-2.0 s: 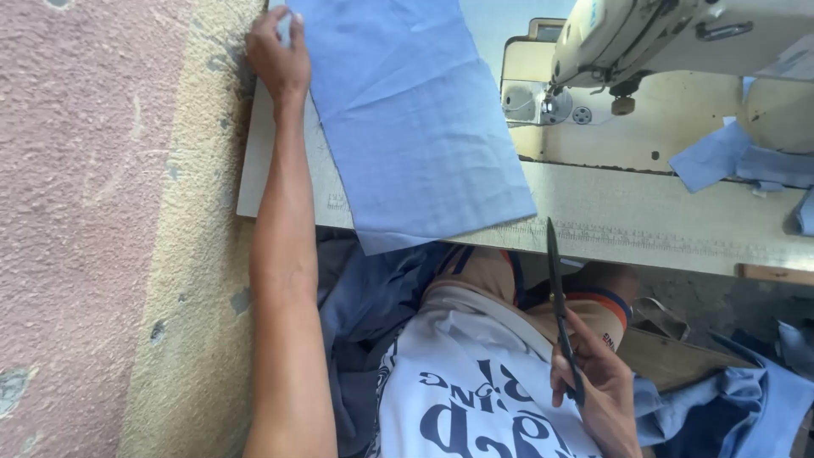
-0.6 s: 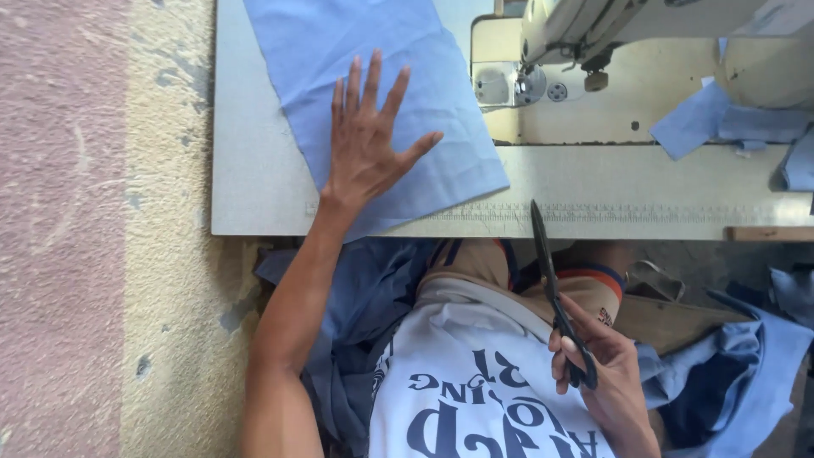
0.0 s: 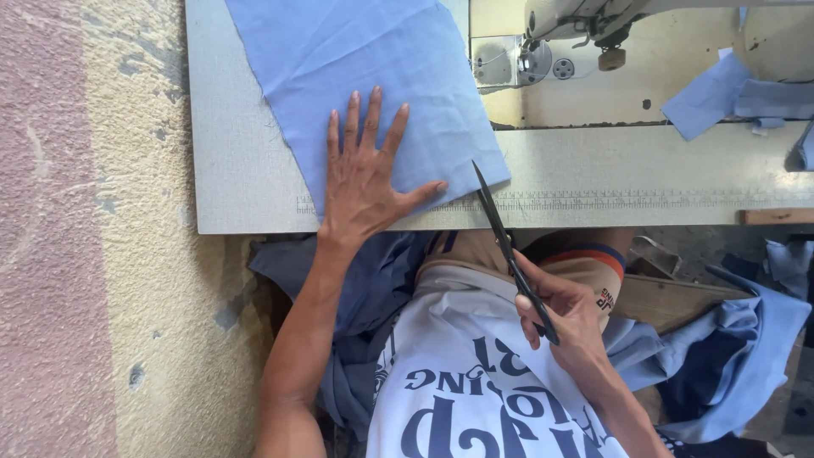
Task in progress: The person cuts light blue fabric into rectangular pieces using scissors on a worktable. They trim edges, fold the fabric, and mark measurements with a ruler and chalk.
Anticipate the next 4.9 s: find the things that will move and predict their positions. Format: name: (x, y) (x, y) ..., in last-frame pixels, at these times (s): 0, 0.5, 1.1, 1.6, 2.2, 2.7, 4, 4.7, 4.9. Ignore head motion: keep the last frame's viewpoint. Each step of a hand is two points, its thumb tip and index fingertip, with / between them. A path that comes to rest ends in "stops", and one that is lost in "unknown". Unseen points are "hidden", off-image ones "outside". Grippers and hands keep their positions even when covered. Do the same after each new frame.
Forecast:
black tailor's scissors: (509, 252) (505, 244) (504, 241) (500, 235) (490, 215) (483, 195) (464, 144) (450, 113) (446, 106)
right hand: (519, 304)/(517, 253) (509, 290)/(511, 244) (508, 288)/(511, 243) (500, 281)/(505, 237) (486, 258)/(494, 215) (479, 241)/(487, 198) (464, 190)/(474, 154) (450, 156)/(458, 125) (446, 151)/(452, 118)

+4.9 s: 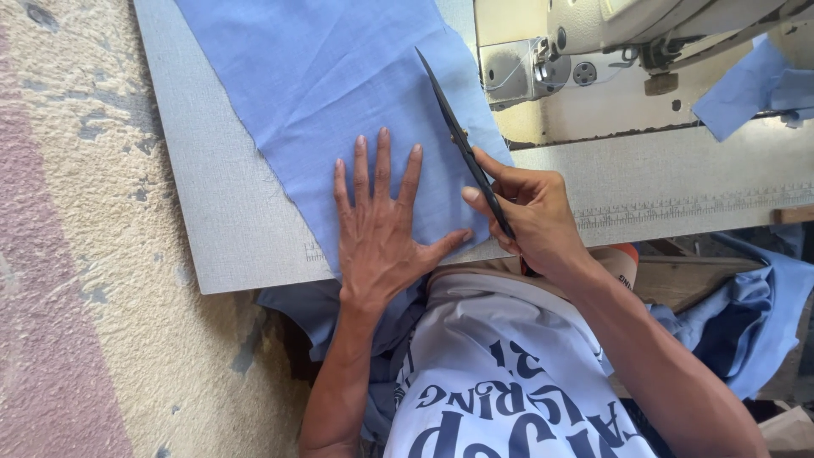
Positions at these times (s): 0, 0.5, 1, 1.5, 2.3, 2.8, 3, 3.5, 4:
black tailor's scissors: (462, 141) (454, 121) (446, 103) (441, 88) (425, 54) (418, 37) (418, 39) (408, 19) (421, 6)
left hand: (474, 234)/(419, 143) (472, 233)/(418, 143) (472, 233)/(418, 143) (470, 233)/(418, 143) (470, 232)/(419, 144) (469, 232)/(419, 144) (469, 233)/(418, 143) (470, 235)/(418, 144) (460, 255)/(418, 164)
right hand: (468, 194)/(468, 150) (460, 167)/(461, 127) (452, 149)/(454, 111) (450, 129)/(448, 97) (425, 95)/(429, 62) (420, 71)/(414, 51) (411, 81)/(422, 46) (402, 56)/(409, 27) (436, 46)/(430, 14)

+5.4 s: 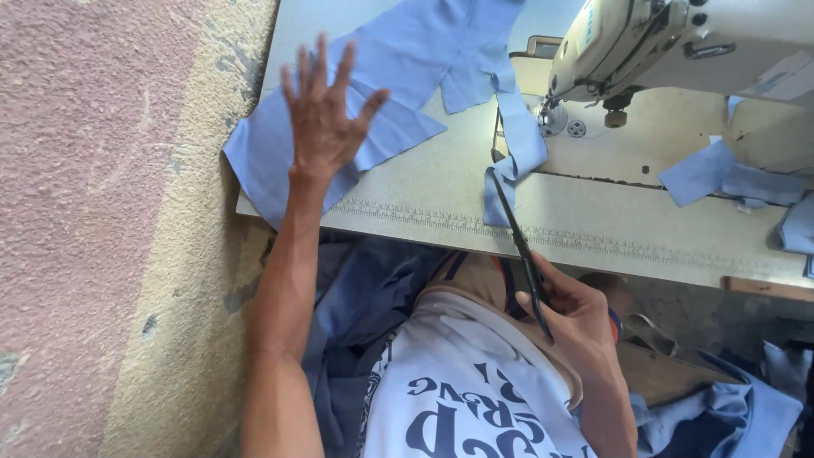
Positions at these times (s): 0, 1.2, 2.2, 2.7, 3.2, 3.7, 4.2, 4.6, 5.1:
black tailor's scissors: (523, 248) (514, 278) (475, 208) (473, 205) (471, 196) (468, 192) (464, 176) (461, 169) (455, 153)
light blue fabric panel: (324, 137) (334, 148) stops
large light blue fabric offcut: (439, 38) (445, 56) (447, 40) stops
left hand: (387, 93)/(351, 40) (386, 135)/(366, 85) (432, 154)/(409, 96) stops
right hand: (520, 298)/(534, 251) (527, 328)/(528, 283) (480, 244)/(484, 215) (473, 240)/(476, 212) (469, 228)/(474, 202) (465, 228)/(472, 197) (460, 211)/(466, 184) (459, 203)/(465, 177) (453, 190)/(460, 164)

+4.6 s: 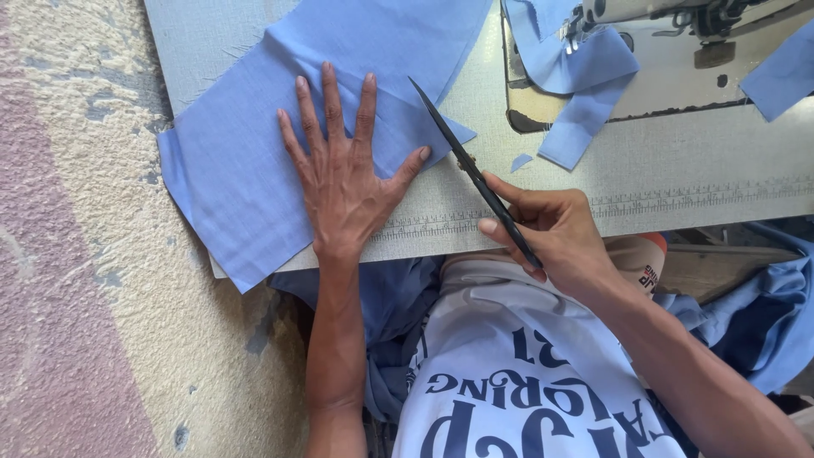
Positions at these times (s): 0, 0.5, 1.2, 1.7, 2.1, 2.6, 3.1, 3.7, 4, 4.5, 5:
black tailor's scissors: (472, 170) (458, 150) (437, 119) (425, 100) (413, 82) (400, 61) (398, 55) (588, 211) (728, 288) (698, 275) (739, 297)
long light blue fabric strip: (591, 73) (591, 73) (591, 73) (591, 73) (591, 73) (591, 73) (591, 73) (591, 73) (591, 73) (591, 73) (581, 108)
large light blue fabric offcut: (420, 31) (420, 31) (420, 31) (420, 31) (420, 31) (420, 31) (420, 31) (420, 31) outside hidden hidden
left hand: (431, 149)/(370, 74) (431, 148)/(371, 74) (429, 149)/(369, 72) (429, 150)/(369, 72) (427, 146)/(368, 71) (427, 147)/(368, 69) (428, 149)/(369, 69) (444, 152)/(391, 88) outside (474, 114)/outside (591, 238)/(611, 232)
right hand: (482, 226)/(477, 174) (470, 209)/(467, 159) (445, 173)/(441, 126) (432, 149)/(430, 107) (420, 131)/(420, 89) (406, 112)/(407, 74) (395, 101)/(397, 65) (593, 274)/(592, 202) (707, 340)/(732, 283) (684, 333)/(707, 275) (715, 352)/(744, 295)

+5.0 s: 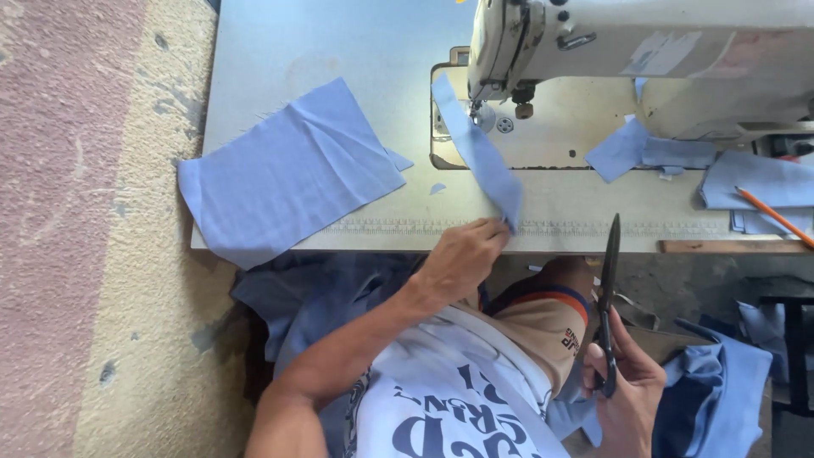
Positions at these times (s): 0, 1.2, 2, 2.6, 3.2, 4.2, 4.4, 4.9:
black tailor's scissors: (605, 307) (588, 304) (535, 303) (492, 316) (482, 301) (471, 281) (471, 281) (465, 267)
light blue fabric panel: (293, 172) (335, 169) (338, 112) (352, 150) (353, 160) stops
left hand: (490, 246)/(505, 243) (443, 206)/(407, 158) (396, 155)/(371, 114) (418, 217)/(401, 162) (410, 191)/(379, 137) stops
right hand: (589, 351)/(613, 310) (575, 349)/(598, 307) (529, 352)/(545, 305) (499, 365)/(501, 318) (490, 345)/(490, 305) (468, 323)/(476, 283) (467, 322)/(476, 284) (460, 307)/(465, 281)

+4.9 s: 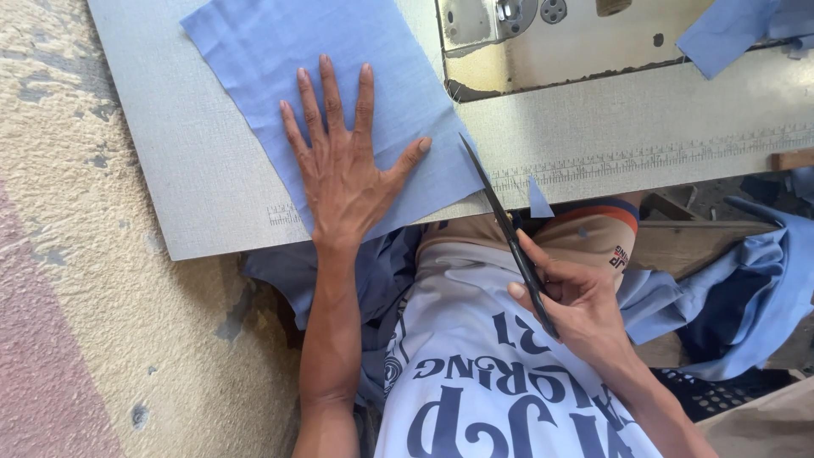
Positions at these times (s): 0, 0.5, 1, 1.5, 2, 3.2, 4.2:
black tailor's scissors: (509, 233) (502, 220) (499, 213) (492, 199) (483, 187) (460, 144) (437, 103)
right hand: (511, 289)/(510, 247) (502, 274)/(507, 224) (501, 268)/(503, 229) (491, 257)/(496, 204) (480, 243)/(490, 192) (455, 207)/(468, 153) (432, 165)/(448, 112)

